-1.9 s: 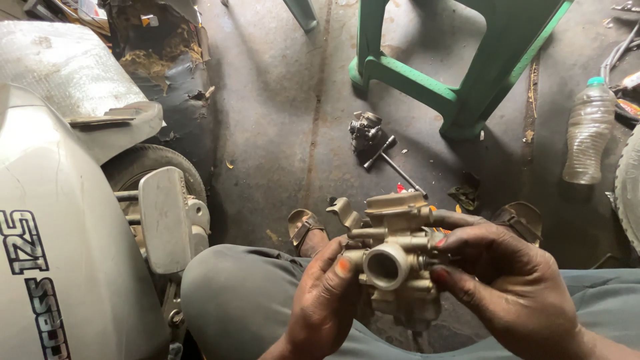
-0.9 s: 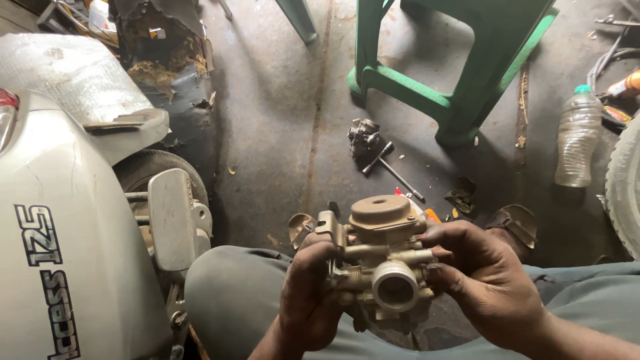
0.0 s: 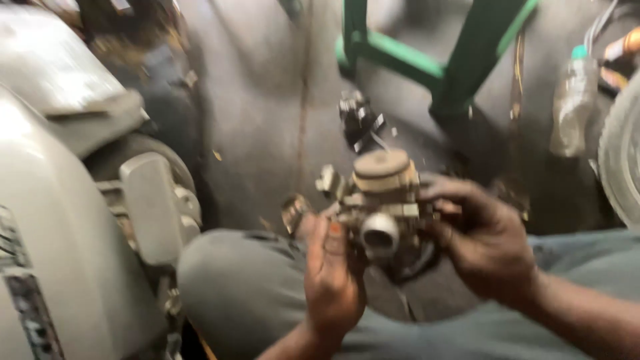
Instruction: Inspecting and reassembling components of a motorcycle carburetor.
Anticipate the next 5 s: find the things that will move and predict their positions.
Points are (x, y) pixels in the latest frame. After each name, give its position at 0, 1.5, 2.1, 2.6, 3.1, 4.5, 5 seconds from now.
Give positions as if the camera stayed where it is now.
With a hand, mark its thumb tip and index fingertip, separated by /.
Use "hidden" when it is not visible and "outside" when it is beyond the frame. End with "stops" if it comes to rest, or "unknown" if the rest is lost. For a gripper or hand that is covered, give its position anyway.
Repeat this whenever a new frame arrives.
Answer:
metal carburetor: (385, 212) hidden hidden (225, 175) (246, 181) (333, 245) (326, 232)
orange cordless impact driver: hidden (384, 216) (368, 221) (390, 252) stops
small reddish-brown sandpaper piece: hidden hidden hidden hidden outside (399, 241) (399, 263)
right hand: (429, 228)/(425, 202) (408, 213)/(434, 182) (395, 230)/(428, 208) (410, 213)/(437, 218) (420, 10)/(438, 14) (419, 253)/(409, 234) (424, 279)/(410, 258)

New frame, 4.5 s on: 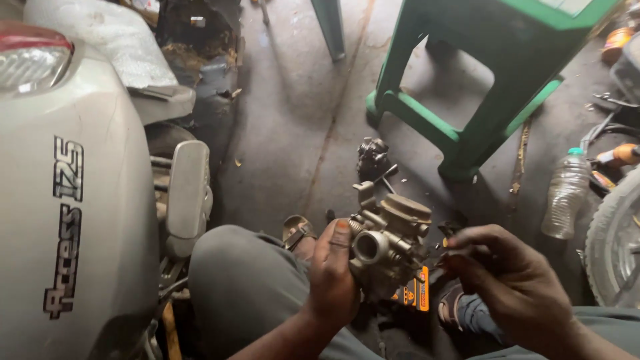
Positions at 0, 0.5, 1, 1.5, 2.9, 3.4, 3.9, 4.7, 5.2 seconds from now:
metal carburetor: (390, 242) (391, 227) (400, 228) (390, 225) (395, 213) (394, 221) (404, 228) (395, 235) (393, 231)
small reddish-brown sandpaper piece: (446, 252) (450, 265) hidden hidden hidden (420, 286) (440, 277) (478, 231) hidden
left hand: (339, 223)/(366, 230) (335, 225)/(355, 220) (356, 246)/(353, 221) (356, 249)/(344, 220) (360, 239)/(346, 212) (344, 200)/(367, 206) (360, 200)/(396, 206) (361, 208)/(397, 214) (354, 214)/(379, 215)
right hand: (460, 267)/(453, 250) (466, 285)/(458, 264) (427, 280)/(433, 258) (449, 276)/(446, 247) (430, 288)/(428, 272) (437, 308)/(424, 286) (460, 292)/(449, 275) (486, 240)/(477, 228) (472, 251)/(489, 256)

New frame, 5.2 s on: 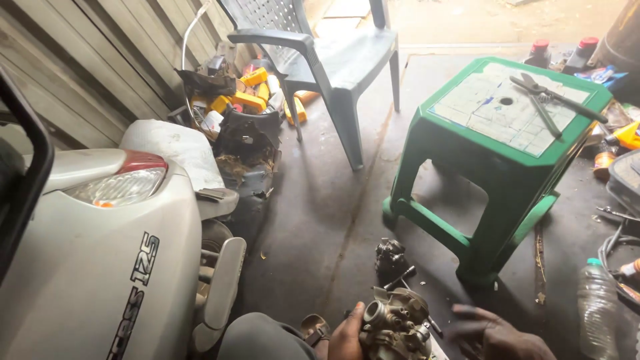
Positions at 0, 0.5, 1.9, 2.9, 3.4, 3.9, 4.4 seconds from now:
metal carburetor: (395, 325) (399, 328) (408, 349) (404, 344) (403, 343) (407, 341) (409, 344)
small reddish-brown sandpaper piece: hidden hidden (431, 343) (420, 337) (419, 335) (427, 321) (428, 327)
left hand: (358, 304)/(382, 307) (361, 306)/(385, 309) (376, 312)/(396, 316) (372, 311)/(390, 314) (373, 308)/(391, 314) (377, 311)/(394, 316) (379, 310)/(398, 316)
right hand: (470, 351)/(488, 359) outside (439, 358)/(433, 336) (424, 344)/(424, 330) (423, 343)/(424, 332) (433, 336)/(429, 321) (436, 340)/(431, 325)

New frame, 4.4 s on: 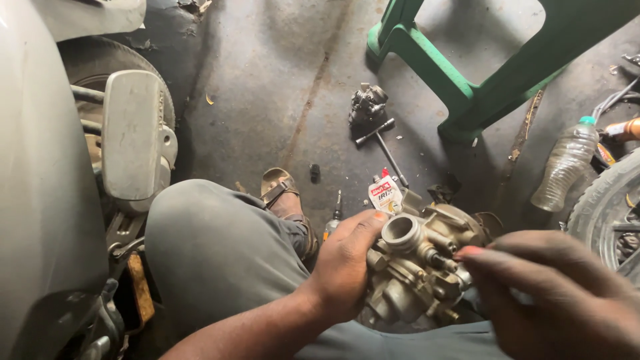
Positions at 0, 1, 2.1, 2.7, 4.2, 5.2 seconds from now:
small reddish-brown sandpaper piece: (462, 254) (449, 256) (448, 255) (449, 251) hidden hidden
left hand: (379, 217)/(406, 226) (375, 216)/(400, 225) (376, 217)/(400, 234) (373, 216)/(397, 234) (385, 223)/(418, 232) (377, 222)/(410, 231)
right hand: (468, 269)/(473, 255) (446, 272)/(458, 256) (448, 261)/(464, 256) (447, 260)/(465, 255) (464, 330)/(458, 319) (481, 266)/(495, 254)

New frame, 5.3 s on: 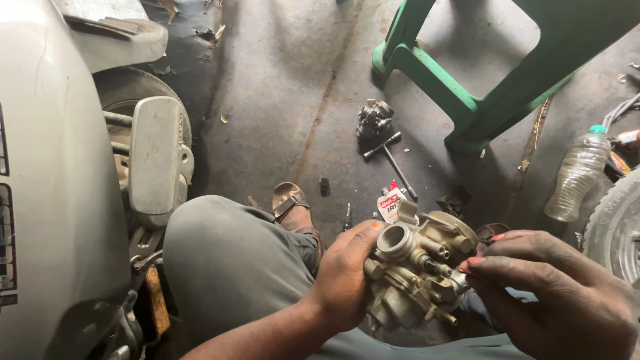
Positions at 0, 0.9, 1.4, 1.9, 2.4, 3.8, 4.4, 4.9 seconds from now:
metal carburetor: (418, 272) (383, 230) (306, 201) (264, 204) (222, 201) (363, 163) (359, 175) (347, 222)
left hand: (375, 227)/(404, 234) (328, 199)/(359, 201) (237, 183)/(268, 168) (181, 195)/(220, 167) (136, 211)/(181, 191) (305, 158)/(335, 167) (305, 155)/(332, 163) (284, 196)/(324, 196)
right hand: (472, 272)/(479, 255) (486, 198)/(490, 175) (464, 206)/(459, 196) (467, 213)/(470, 197) (445, 217)/(452, 204) unknown

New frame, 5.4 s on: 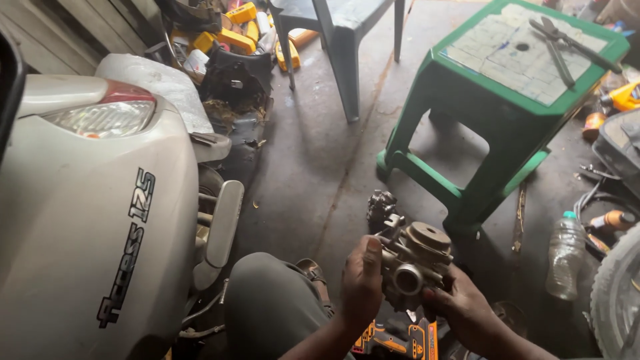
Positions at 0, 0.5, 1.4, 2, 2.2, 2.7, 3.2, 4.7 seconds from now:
metal carburetor: (415, 265) (412, 261) (405, 252) (392, 249) (396, 247) (388, 243) (385, 245) (386, 251)
small metal flanged carburetor fitting: hidden hidden hidden (456, 262) (450, 264) (459, 275) (455, 280) (443, 273)
left hand: (373, 242)/(390, 255) (375, 238)/(403, 253) (373, 246)/(389, 238) (363, 247)/(366, 229) (367, 249)/(370, 230) (357, 247)/(358, 226) (352, 251)/(351, 228) (362, 264)/(354, 250)
right hand: (429, 288)/(411, 273) (432, 278)/(414, 257) (445, 259)/(402, 264) (469, 270)/(458, 247) (465, 270)/(449, 252) (480, 274)/(462, 248) (478, 271)/(469, 265) (464, 272)/(449, 250)

